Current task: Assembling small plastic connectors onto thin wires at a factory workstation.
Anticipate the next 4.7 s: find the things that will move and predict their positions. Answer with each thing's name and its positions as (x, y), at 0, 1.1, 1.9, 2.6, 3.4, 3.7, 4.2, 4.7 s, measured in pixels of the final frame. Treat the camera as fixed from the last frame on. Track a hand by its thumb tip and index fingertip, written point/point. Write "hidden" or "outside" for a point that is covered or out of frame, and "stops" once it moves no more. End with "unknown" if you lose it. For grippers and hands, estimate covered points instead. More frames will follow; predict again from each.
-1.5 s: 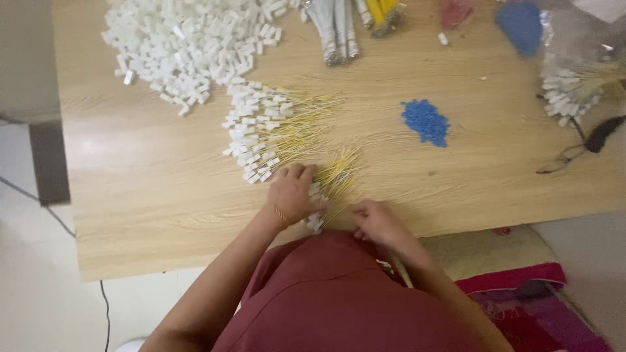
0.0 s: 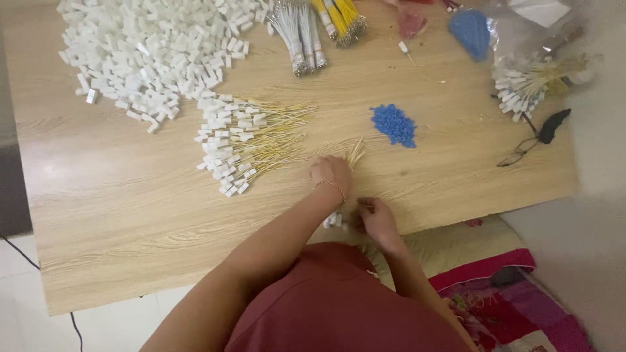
bundle of yellow wires with white and blue connectors: (339, 196) (192, 222) (112, 211) stops
pile of yellow wires with white connectors: (245, 140) (245, 140) (242, 141) (292, 135) (290, 142) stops
yellow wire with white connector: hidden hidden hidden (208, 170) (206, 175) (247, 181) (299, 191) (302, 193)
small blue plastic clip: hidden hidden hidden hidden (327, 180) (327, 186) (324, 198) (325, 197)
left hand: (341, 164)/(333, 168) (179, 188)/(183, 177) (226, 132)/(203, 106) (290, 138)/(271, 112) (210, 176)/(209, 169) (245, 186)/(243, 174) (296, 200)/(294, 185) (300, 202)/(298, 187)
right hand: (355, 210)/(357, 204) (353, 206)/(353, 202) (329, 194)/(331, 192) (332, 187)/(333, 180) (328, 182)/(324, 179) (331, 187)/(325, 185) (328, 202)/(323, 192) (330, 198)/(322, 192)

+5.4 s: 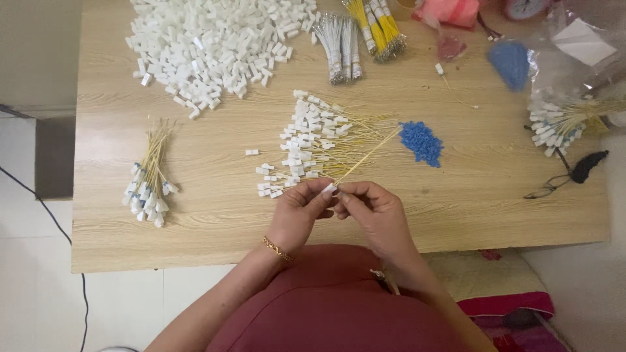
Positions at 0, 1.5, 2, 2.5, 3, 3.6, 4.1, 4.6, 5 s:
yellow wire with white connector: (335, 185) (334, 204) (299, 221) stops
yellow wire with white connector: (253, 153) (253, 153) (253, 153) (254, 153) (279, 147) (342, 183) stops
small blue plastic clip: (337, 191) (331, 206) hidden hidden hidden hidden hidden hidden hidden
small blue plastic clip: hidden hidden hidden (424, 171) (372, 171) (347, 180) (346, 181) stops
left hand: (330, 193)/(332, 183) (329, 210)/(330, 200) (284, 198)/(284, 194) (251, 154)/(250, 149) (270, 146)/(273, 134) (337, 192)/(334, 184) (338, 191)/(335, 186) (341, 190)/(337, 181) (334, 186)/(334, 176)
right hand: (343, 198)/(341, 188) (362, 195)/(361, 189) (419, 159)/(415, 170) (416, 169)/(415, 173) (375, 175)/(375, 167) (348, 180)/(349, 170) (349, 183)/(346, 175) (348, 181)/(347, 172) (346, 190)/(342, 173)

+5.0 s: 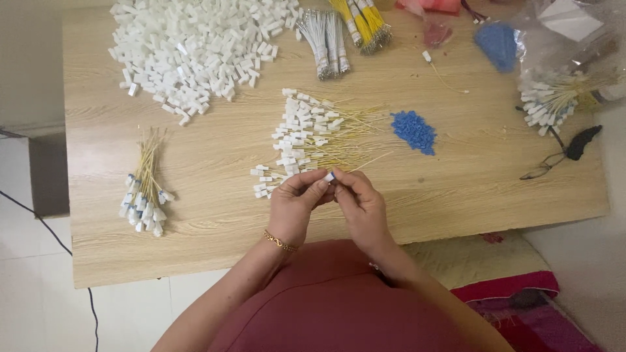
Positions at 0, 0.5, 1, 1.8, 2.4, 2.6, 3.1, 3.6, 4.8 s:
yellow wire with white connector: (332, 177) (328, 183) (301, 215) stops
small blue plastic clip: hidden hidden hidden hidden hidden hidden hidden (390, 172) (357, 174)
left hand: (325, 183)/(325, 173) (324, 186)/(321, 180) (300, 219)/(302, 214) (263, 172)/(264, 162) (277, 167)/(280, 165) (275, 170)/(278, 168) (303, 178)/(302, 176) (304, 172)/(305, 172) (300, 170)/(300, 171)
right hand: (337, 186)/(332, 169) (334, 198)/(327, 181) (417, 160)/(422, 158) (408, 162)/(412, 164) (407, 165)/(412, 162) (409, 170)/(412, 165) (411, 169)/(415, 169) (388, 175)/(392, 172) (360, 175)/(354, 169)

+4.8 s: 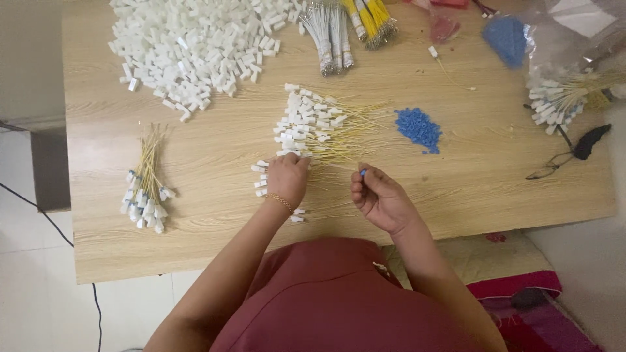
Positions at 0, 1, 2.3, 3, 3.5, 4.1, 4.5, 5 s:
yellow wire with white connector: (307, 160) (312, 161) (327, 173) (305, 215) (303, 235) stops
yellow wire with white connector: hidden hidden hidden hidden (275, 210) (299, 188) (321, 190) (323, 191)
small blue plastic clip: (363, 173) (347, 166) (330, 172) hidden hidden hidden hidden hidden
left hand: (304, 168)/(305, 169) (311, 167)/(311, 151) (324, 176)/(320, 161) (303, 223)/(307, 214) (276, 213)/(277, 203) (300, 198)/(296, 184) (327, 200)/(323, 182) (324, 198)/(324, 186)
right hand: (367, 174)/(360, 167) (350, 171)/(348, 162) (334, 190)/(330, 165) (428, 152)/(429, 150) (425, 152)/(426, 151) (327, 191)/(329, 182) (324, 185)/(325, 177) (332, 196)/(323, 184)

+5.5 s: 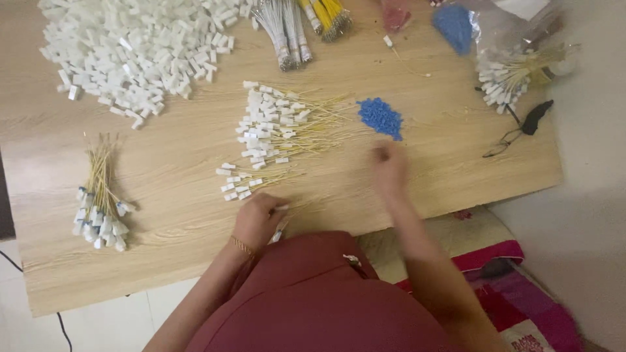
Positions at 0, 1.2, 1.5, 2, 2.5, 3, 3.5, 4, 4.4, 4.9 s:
yellow wire with white connector: hidden (235, 171) (241, 162) (286, 173) (297, 172) (295, 173) (282, 198) (276, 209) stops
small blue plastic clip: hidden hidden (335, 147) (305, 165) (299, 169) (296, 171) hidden hidden hidden hidden
left hand: (287, 210)/(287, 201) (235, 177)/(231, 169) (243, 172)/(238, 159) (293, 182)/(283, 172) (298, 180)/(291, 177) (293, 181)/(281, 185) (285, 203)/(281, 195) (231, 185)/(233, 176) (223, 180)/(224, 169) (222, 179)/(219, 169)
right hand: (376, 151)/(376, 146) (372, 157)/(371, 150) (338, 152)/(336, 145) (305, 168)/(305, 159) (303, 171)/(302, 161) (301, 182)/(296, 164) (358, 157)/(357, 150) (401, 137)/(407, 139) (394, 146)/(396, 147) (387, 157)/(392, 150)

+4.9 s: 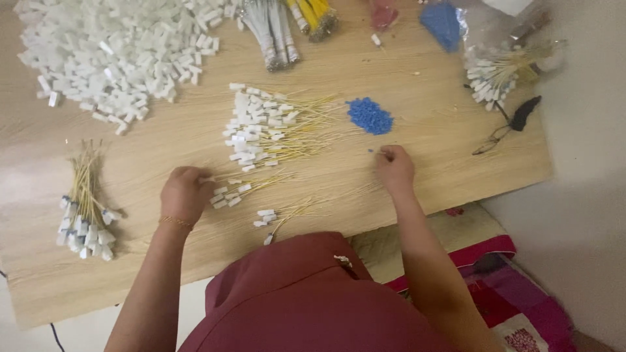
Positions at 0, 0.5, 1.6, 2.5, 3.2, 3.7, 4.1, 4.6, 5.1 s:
yellow wire with white connector: (207, 179) (230, 169) (279, 174) (273, 228) stops
yellow wire with white connector: hidden hidden (208, 185) (208, 185) (213, 183) (216, 174) (263, 172) (268, 178) (269, 182)
small blue plastic clip: (378, 152) (351, 149) (277, 173) hidden hidden hidden hidden hidden hidden
small blue plastic clip: hidden hidden hidden hidden hidden (315, 160) (274, 165) (277, 169) (276, 176)
left hand: (213, 183)/(209, 173) (217, 163)/(220, 157) (275, 180)/(276, 171) (258, 214)/(253, 200) (215, 188)/(215, 180) (229, 179)/(222, 165) (273, 180)/(271, 160) (280, 186)/(271, 165) (280, 187)/(274, 171)
right hand: (379, 157)/(384, 150) (354, 149)/(354, 150) (285, 188)/(274, 168) (378, 141)/(379, 135) (369, 138)/(370, 137) (312, 164)/(314, 156) (278, 168)/(276, 162) (280, 169)/(279, 163) (283, 187)/(273, 170)

